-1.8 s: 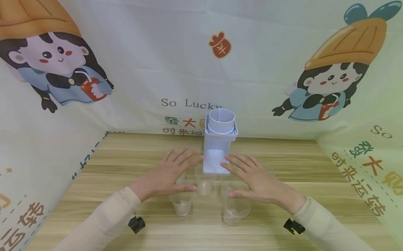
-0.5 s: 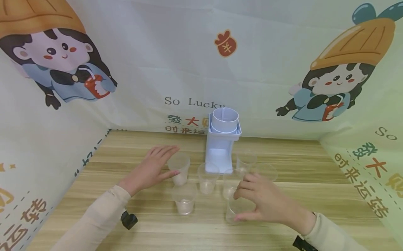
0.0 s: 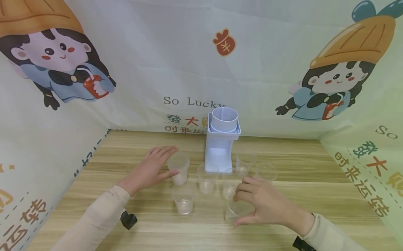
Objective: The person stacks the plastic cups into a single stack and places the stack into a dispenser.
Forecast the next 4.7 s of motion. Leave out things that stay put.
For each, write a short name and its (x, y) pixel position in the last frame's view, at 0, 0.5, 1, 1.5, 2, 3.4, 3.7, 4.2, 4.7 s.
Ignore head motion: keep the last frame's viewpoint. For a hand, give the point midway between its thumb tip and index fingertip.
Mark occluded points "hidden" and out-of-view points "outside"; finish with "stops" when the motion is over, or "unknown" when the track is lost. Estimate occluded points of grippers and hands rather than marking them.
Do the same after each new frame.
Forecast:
clear plastic cup: (231, 183) (231, 183) (231, 183) (231, 183) (231, 183) (233, 180) (235, 176) (234, 170) (233, 163)
right hand: (227, 206) (227, 182) (223, 173) (222, 172) (222, 172) (222, 167) (223, 162) (223, 156) (221, 150)

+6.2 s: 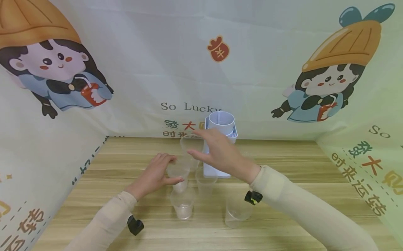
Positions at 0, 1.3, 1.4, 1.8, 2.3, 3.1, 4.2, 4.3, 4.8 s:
clear plastic cup: (192, 151) (181, 159) (181, 161) (179, 167) (178, 172) stops
right hand: (188, 140) (177, 147) (176, 148) (174, 153) (173, 158) (174, 161) (192, 161) (195, 161) (205, 169)

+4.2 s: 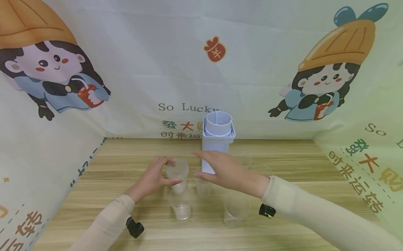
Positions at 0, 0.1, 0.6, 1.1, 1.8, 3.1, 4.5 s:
clear plastic cup: (236, 210) (236, 210) (236, 210) (236, 210) (236, 210) (235, 207) (217, 183)
right hand: (190, 161) (193, 161) (203, 169) (221, 190) (226, 212) (223, 210) (212, 181)

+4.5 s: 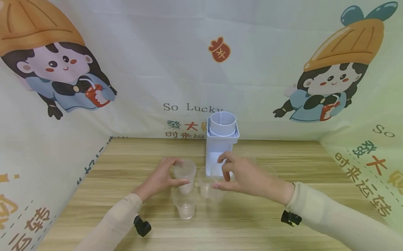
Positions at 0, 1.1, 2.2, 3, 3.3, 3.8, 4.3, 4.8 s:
clear plastic cup: (221, 183) (209, 164) (191, 153) (189, 162) (189, 167) (189, 171) stops
right hand: (216, 181) (198, 157) (183, 147) (180, 155) (181, 158) (181, 162) (182, 164) (185, 164)

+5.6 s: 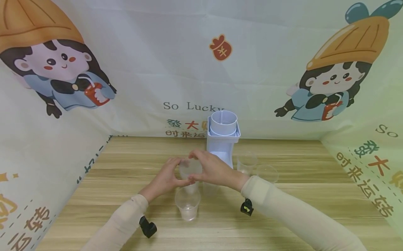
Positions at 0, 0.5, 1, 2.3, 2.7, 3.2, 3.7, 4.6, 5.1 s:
clear plastic cup: (211, 190) (211, 190) (211, 190) (211, 190) (214, 182) (217, 180) (221, 176) (226, 163) (218, 155)
right hand: (185, 164) (192, 157) (204, 167) (209, 171) (208, 172) (211, 168) (214, 162) (215, 151) (210, 144)

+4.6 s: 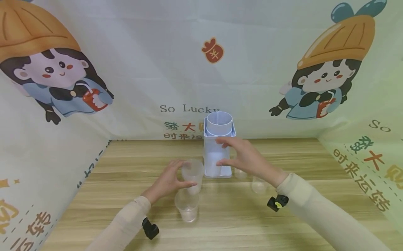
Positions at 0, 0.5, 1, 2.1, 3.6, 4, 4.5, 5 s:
clear plastic cup: (215, 160) (207, 152) (197, 152) (193, 168) (194, 172) stops
right hand: (211, 151) (206, 144) (196, 143) (189, 158) (190, 165) (190, 182) (188, 192) (186, 197)

